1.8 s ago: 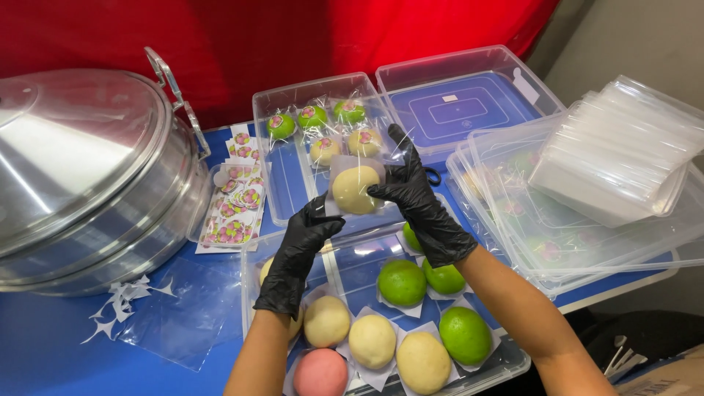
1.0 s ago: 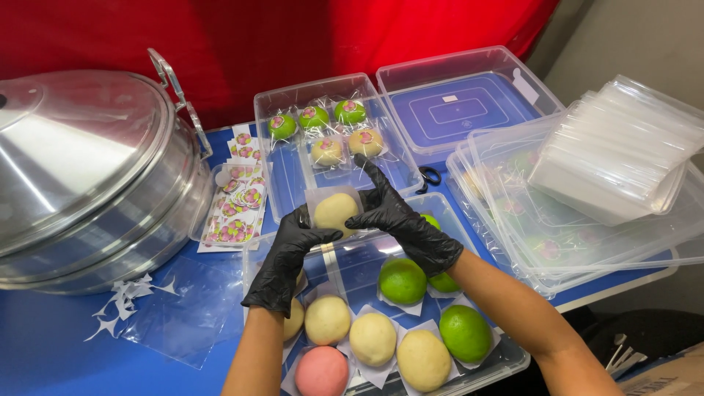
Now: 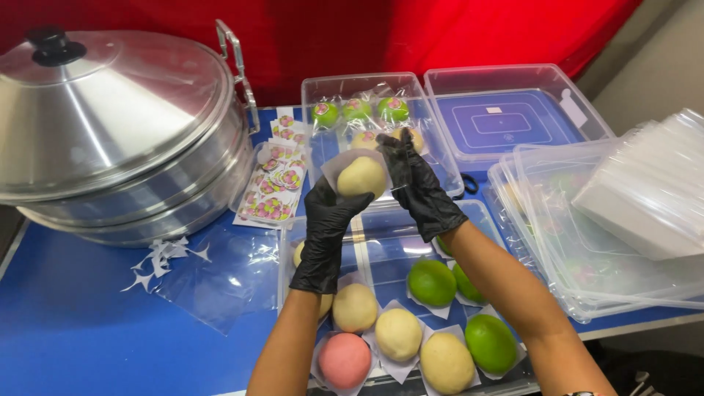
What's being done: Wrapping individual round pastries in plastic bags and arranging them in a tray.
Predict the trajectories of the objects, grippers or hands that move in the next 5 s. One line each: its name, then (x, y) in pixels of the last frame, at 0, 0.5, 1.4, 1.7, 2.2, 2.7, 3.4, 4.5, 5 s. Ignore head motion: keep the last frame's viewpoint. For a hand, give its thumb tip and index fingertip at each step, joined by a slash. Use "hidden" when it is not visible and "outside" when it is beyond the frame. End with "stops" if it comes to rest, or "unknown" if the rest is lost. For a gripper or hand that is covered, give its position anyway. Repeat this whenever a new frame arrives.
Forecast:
cream bun in clear plastic bag: (361, 179) (379, 190) (380, 186) (381, 187) (393, 174) (382, 187) (371, 179) (396, 213) (392, 217)
round pink floral sticker: hidden hidden hidden hidden (368, 188) (377, 201) (373, 197) (412, 194) (396, 213)
left hand: (377, 195)/(345, 168) (385, 210)/(367, 179) (287, 167)/(282, 162) (277, 146)/(276, 156) (373, 172)/(372, 171) (379, 197)/(370, 192) (373, 197)/(363, 194) (395, 235)/(387, 222) (393, 225)/(363, 159)
right hand: (409, 139)/(387, 136) (383, 200)/(388, 167) (381, 199)/(390, 163) (385, 198)/(392, 165) (415, 160)/(411, 164) (384, 196)/(394, 165) (378, 207)/(388, 184) (423, 128)/(418, 142) (423, 165)/(414, 166)

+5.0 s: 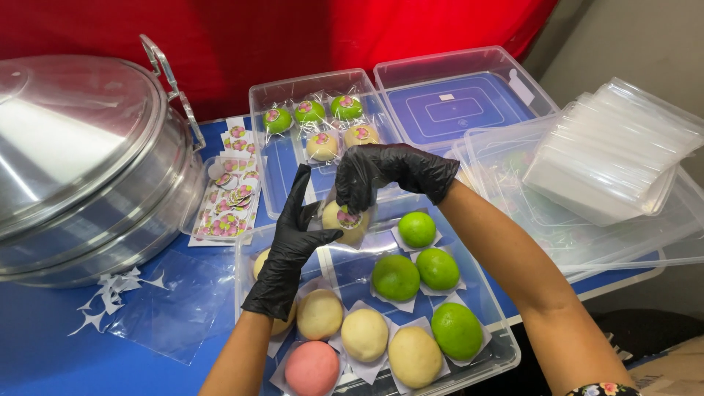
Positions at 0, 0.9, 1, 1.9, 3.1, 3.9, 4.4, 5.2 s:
cream bun in clear plastic bag: (344, 221) (343, 220) (343, 220) (342, 217) (339, 216) (343, 218) (344, 219) (319, 194)
round pink floral sticker: (349, 217) (350, 213) (352, 215) (356, 223) (340, 215) (344, 218) (344, 219) (320, 201)
left hand: (344, 229)/(306, 168) (340, 231)/(306, 175) (341, 232)/(306, 175) (338, 230)/(304, 176) (337, 224)/(300, 175) (337, 225)/(303, 178) (336, 221)/(300, 176) (323, 200)/(272, 167)
right hand: (367, 165)/(360, 167) (353, 151)/(348, 159) (351, 151)/(348, 155) (352, 148)/(347, 147) (352, 134)/(343, 151) (354, 149)/(350, 161) (352, 138)/(346, 156) (378, 127)/(374, 119)

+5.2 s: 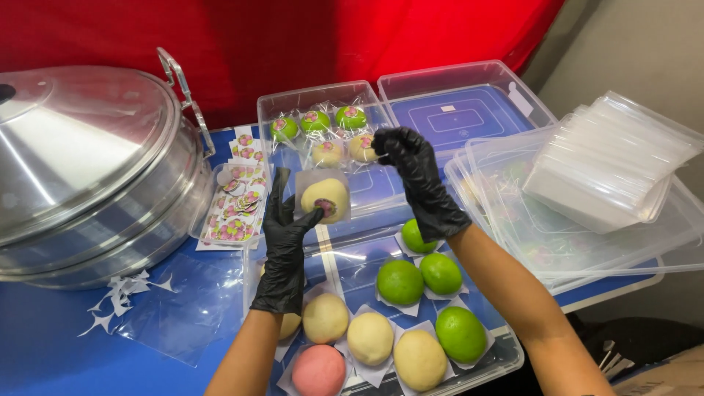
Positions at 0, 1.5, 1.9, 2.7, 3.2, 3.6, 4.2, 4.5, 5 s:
cream bun in clear plastic bag: (324, 200) (325, 193) (333, 197) (346, 204) (339, 207) (342, 215) (345, 215) (342, 213) (336, 220)
round pink floral sticker: (324, 207) (324, 200) (335, 207) (345, 212) (337, 218) (338, 219) (340, 220) (339, 220) (337, 231)
left hand: (328, 206)/(279, 174) (324, 195)/(287, 172) (336, 208)/(306, 185) (314, 182)/(317, 178) (316, 190)/(304, 188) (311, 192)/(293, 190) (292, 202)/(304, 205) (296, 189)/(287, 193) (293, 193)/(296, 191)
right hand: (381, 136)/(377, 129) (366, 138)/(390, 89) (359, 175)/(364, 162) (367, 175)/(375, 168) (362, 183)/(380, 163) (368, 175)/(384, 151) (383, 172)/(393, 163) (380, 178)/(378, 168) (374, 182)/(373, 174)

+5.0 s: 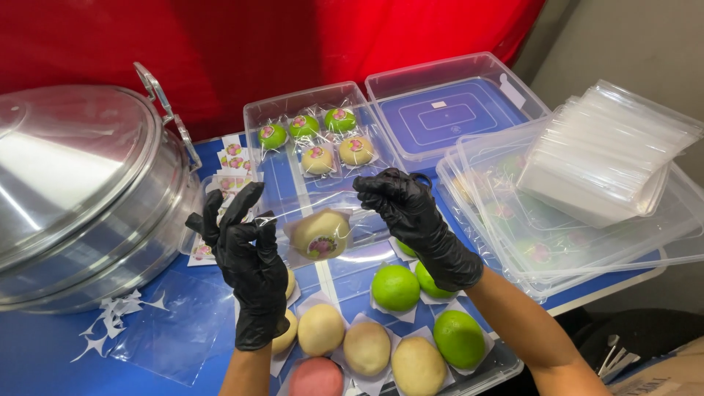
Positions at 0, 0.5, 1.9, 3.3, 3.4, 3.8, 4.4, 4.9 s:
cream bun in clear plastic bag: (320, 234) (327, 230) (324, 219) (317, 219) (317, 219) (316, 222) (336, 227) (344, 214)
round pink floral sticker: (321, 246) (325, 239) (322, 223) (313, 223) (312, 224) (314, 229) (336, 231) (342, 216)
left hand: (270, 212)/(276, 208) (268, 217)/(274, 215) (319, 226)/(305, 224) (307, 225)/(292, 224) (312, 225)/(295, 220) (315, 232)/(295, 222) (325, 234)/(312, 222) (302, 214)/(294, 213)
right hand: (358, 192)/(357, 183) (369, 186)/(367, 183) (353, 195)/(367, 149) (347, 202)/(362, 158) (345, 198)/(361, 162) (346, 205)/(367, 160) (350, 221)/(382, 140) (354, 214)/(375, 144)

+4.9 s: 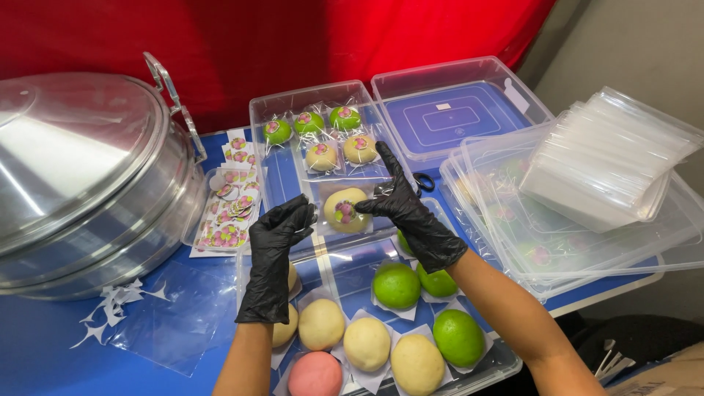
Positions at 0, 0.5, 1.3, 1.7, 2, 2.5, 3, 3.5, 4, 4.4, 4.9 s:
cream bun in clear plastic bag: (347, 210) (345, 212) (338, 227) (345, 253) (345, 222) (356, 139) (360, 118) (342, 121) (279, 155) (286, 161) (280, 164)
round pink floral sticker: (344, 212) (342, 216) (334, 231) (344, 253) (344, 217) (360, 128) (364, 106) (345, 110) (276, 148) hidden hidden
left hand: (305, 209)/(297, 208) (313, 208)/(306, 206) (335, 231)/(314, 230) (359, 252)/(347, 238) (296, 194)/(293, 187) (340, 177)/(344, 147) (355, 172)/(350, 141) (291, 139)/(282, 110) (263, 150)/(257, 136) (287, 160)/(275, 143) (289, 165)/(276, 146)
right hand: (357, 210)/(380, 143) (359, 215)/(380, 145) (355, 220)/(363, 156) (360, 251)/(342, 211) (354, 220)/(345, 180) (367, 135)/(375, 124) (372, 114)/(378, 111) (354, 119)/(358, 115) (293, 147)/(304, 148) (280, 165)/(295, 146) (282, 180)/(284, 160)

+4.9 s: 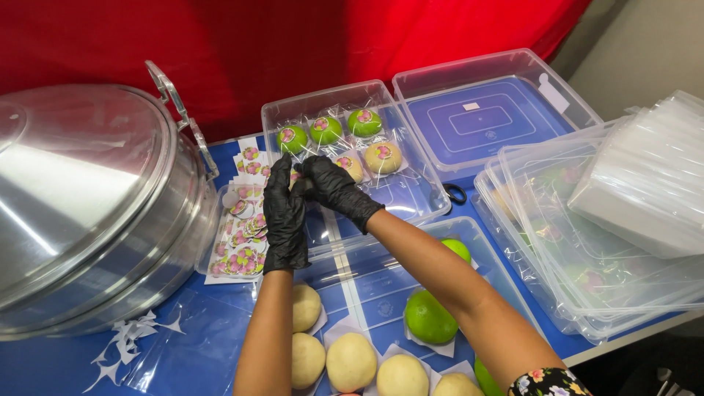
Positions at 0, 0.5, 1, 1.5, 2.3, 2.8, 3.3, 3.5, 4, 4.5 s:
wrapped cream bun with sticker: (348, 168) (327, 169) (342, 170) (342, 171) stops
empty clear plastic bag: (190, 346) (190, 346) (190, 346) (190, 346) (190, 346) (193, 345) (201, 340) (232, 305) (349, 244) (368, 246)
left hand: (306, 178)/(290, 158) (319, 198)/(321, 174) (317, 204)/(316, 178) (318, 193)/(311, 167) (327, 251)/(326, 238) (241, 313)/(197, 298) (196, 306)/(195, 303) (230, 277)/(225, 264) (310, 214)/(355, 209) (344, 228)/(337, 227)
right hand: (296, 192)/(299, 170) (329, 171)/(320, 152) (331, 187)/(328, 155) (343, 178)/(336, 145) (374, 300)/(366, 286) (377, 295)/(363, 278) (376, 289)/(366, 274) (372, 282)/(356, 235) (391, 209)/(390, 201) (393, 199)/(394, 200)

